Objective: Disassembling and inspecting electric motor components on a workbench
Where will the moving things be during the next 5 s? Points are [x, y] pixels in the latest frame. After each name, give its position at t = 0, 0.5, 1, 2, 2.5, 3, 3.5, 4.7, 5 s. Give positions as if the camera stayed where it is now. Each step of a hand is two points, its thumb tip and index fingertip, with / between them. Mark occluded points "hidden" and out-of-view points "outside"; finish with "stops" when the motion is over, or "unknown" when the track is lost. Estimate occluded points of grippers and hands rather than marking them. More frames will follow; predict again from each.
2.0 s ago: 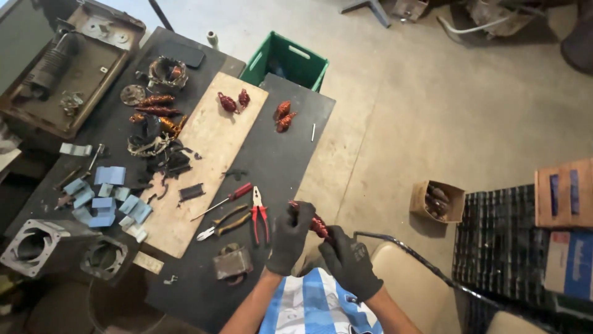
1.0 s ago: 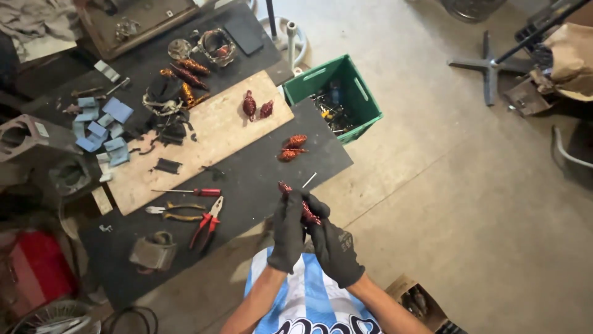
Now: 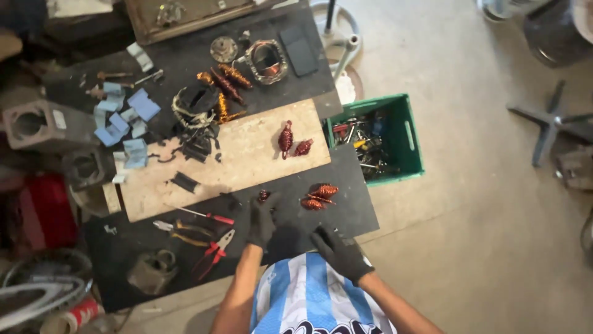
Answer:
long dark red copper coil: [264, 197] [275, 179] [280, 118] [270, 197] [266, 193] [298, 193] [274, 194] stops
medium dark red copper coil: [285, 139] [285, 139] [287, 127] [282, 179] [275, 181] [276, 201] [273, 209] [283, 222] [282, 212]
small dark red copper coil: [303, 148] [303, 148] [298, 143] [338, 152] [327, 168] [320, 177] [315, 184] [330, 216] [303, 231]
left hand: [280, 192]/[278, 205] [279, 170]/[276, 173] [300, 132]/[281, 128] [253, 177]/[263, 162] [254, 172]/[266, 165] [267, 181]/[262, 181] [270, 185]/[268, 205] [285, 207]/[283, 207] [268, 208]/[268, 210]
right hand: [315, 237]/[316, 236] [323, 152]/[321, 152] [303, 138]/[308, 140] [334, 152]/[337, 122] [267, 204]/[264, 176] [302, 191]/[304, 188] [312, 164]/[307, 173] [323, 187]/[324, 203] [286, 188]/[289, 180]

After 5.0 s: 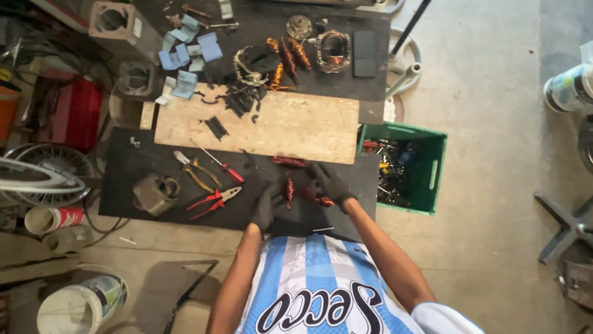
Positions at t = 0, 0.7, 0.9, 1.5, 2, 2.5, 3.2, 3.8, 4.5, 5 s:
medium dark red copper coil: [289, 190] [288, 183] [288, 181] [287, 174] [288, 180] [301, 179] [318, 182] [299, 172] [324, 167] [321, 170]
small dark red copper coil: [310, 193] [310, 193] [310, 193] [310, 193] [310, 193] [310, 198] [317, 209] stops
orange copper coil: [325, 200] [325, 200] [325, 200] [319, 198] [322, 195] [335, 198] [328, 186] [323, 181] [326, 182] [320, 184]
left hand: [280, 180]/[277, 183] [324, 182]/[315, 166] [301, 182]/[301, 158] [312, 183]/[282, 168] [297, 190]/[287, 172] [308, 202]/[301, 185] [321, 180]/[319, 180] [308, 177]/[302, 174] [313, 176]/[322, 163] [313, 176]/[320, 164]
right hand: [306, 164]/[311, 161] [348, 201]/[359, 185] [330, 205]/[339, 175] [320, 197]/[325, 184] [328, 199]/[329, 185] [340, 201]/[339, 195] [333, 175]/[321, 169] [345, 161]/[325, 164] [345, 160]/[328, 159] [341, 158]/[321, 154]

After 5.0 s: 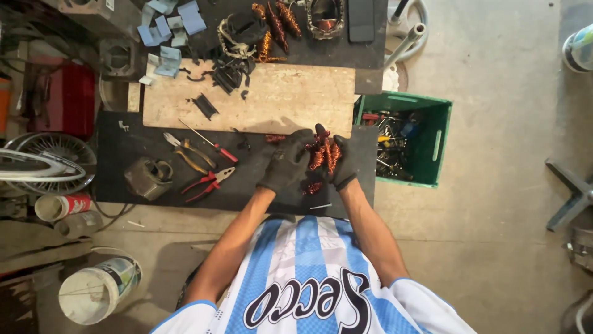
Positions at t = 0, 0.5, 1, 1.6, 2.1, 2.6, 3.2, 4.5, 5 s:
long dark red copper coil: [277, 138] [277, 138] [277, 138] [300, 141] [289, 138] [357, 155] [353, 153] [397, 212] [384, 201]
medium dark red copper coil: [315, 144] [320, 133] [320, 137] [319, 141] [322, 140] [319, 133] [319, 127] [376, 166] [363, 162]
small dark red copper coil: [312, 187] hidden hidden [336, 143] [338, 143] [338, 139] [337, 134] [401, 178] [387, 170]
orange copper coil: [333, 154] [348, 147] [343, 151] [348, 154] [349, 155] [351, 147] [347, 144] [398, 196] [384, 186]
orange copper coil: [318, 159] [333, 149] [332, 155] [332, 157] [333, 158] hidden hidden [382, 190] [370, 183]
thin metal pin: [321, 206] [321, 206] [321, 206] [321, 206] [321, 206] [321, 206] [321, 206] [322, 192] [232, 76]
left hand: [307, 151]/[314, 137] [322, 204]/[329, 181] [327, 153]/[330, 130] [305, 159]/[304, 134] [294, 149]/[286, 128] [351, 160]/[363, 149] [345, 169]/[348, 155] [322, 184]/[318, 194] [255, 83]/[232, 79]
right hand: [337, 131]/[317, 127] [327, 144]/[358, 144] [345, 129]/[325, 127] [353, 131]/[329, 129] [349, 126]/[328, 127] [350, 126]/[336, 129] [339, 122]/[324, 128] [375, 173]/[361, 181] [362, 163]/[352, 173]

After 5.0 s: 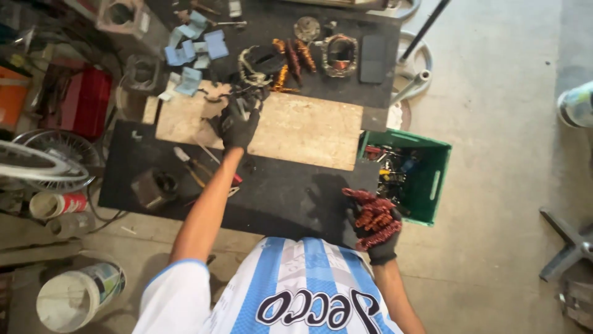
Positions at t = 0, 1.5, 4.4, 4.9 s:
long dark red copper coil: [378, 237] [313, 191] stops
medium dark red copper coil: [359, 196] [328, 190] stops
small dark red copper coil: [382, 205] [305, 180] [287, 184] [287, 184]
orange copper coil: [379, 221] [338, 190] [345, 204] [345, 204]
orange copper coil: [365, 217] [326, 173] stops
left hand: [262, 113]/[241, 108] [312, 189]/[300, 175] unknown
right hand: [358, 198]/[348, 205] [339, 190]/[342, 182] [361, 47]/[372, 41] [373, 39]/[373, 42]

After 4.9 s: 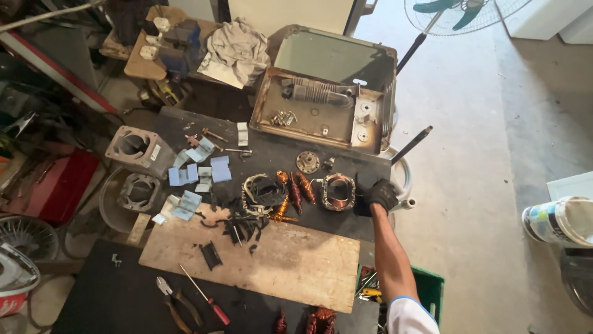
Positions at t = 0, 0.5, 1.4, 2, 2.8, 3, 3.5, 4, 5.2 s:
dark brown insulating ring: hidden hidden outside outside outside outside outside [188, 291] [194, 271]
right hand: [371, 177]/[370, 179] [387, 191]/[383, 189] outside outside outside outside outside outside outside

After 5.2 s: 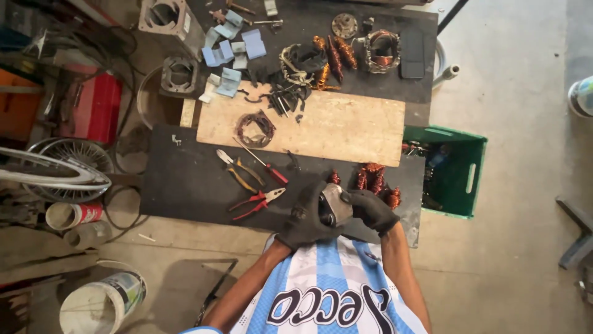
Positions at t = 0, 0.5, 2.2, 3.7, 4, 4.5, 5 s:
steel stator core: [335, 205] [336, 204] [282, 204] [314, 203] [315, 215] [315, 210] [313, 214]
thin grey insulating ring: hidden hidden [356, 169] [313, 133] stops
left hand: [348, 230]/[331, 179] [344, 231]/[329, 183] [245, 209]/[237, 191] [310, 190]/[304, 180] [313, 201]/[308, 198] [294, 216]/[296, 207] [293, 208]/[291, 210]
right hand: [340, 195]/[339, 198] [358, 175]/[356, 178] [350, 180]/[345, 175] [317, 197]/[321, 184] [322, 201]/[325, 200] [332, 203]/[330, 202] [328, 211]/[330, 203]

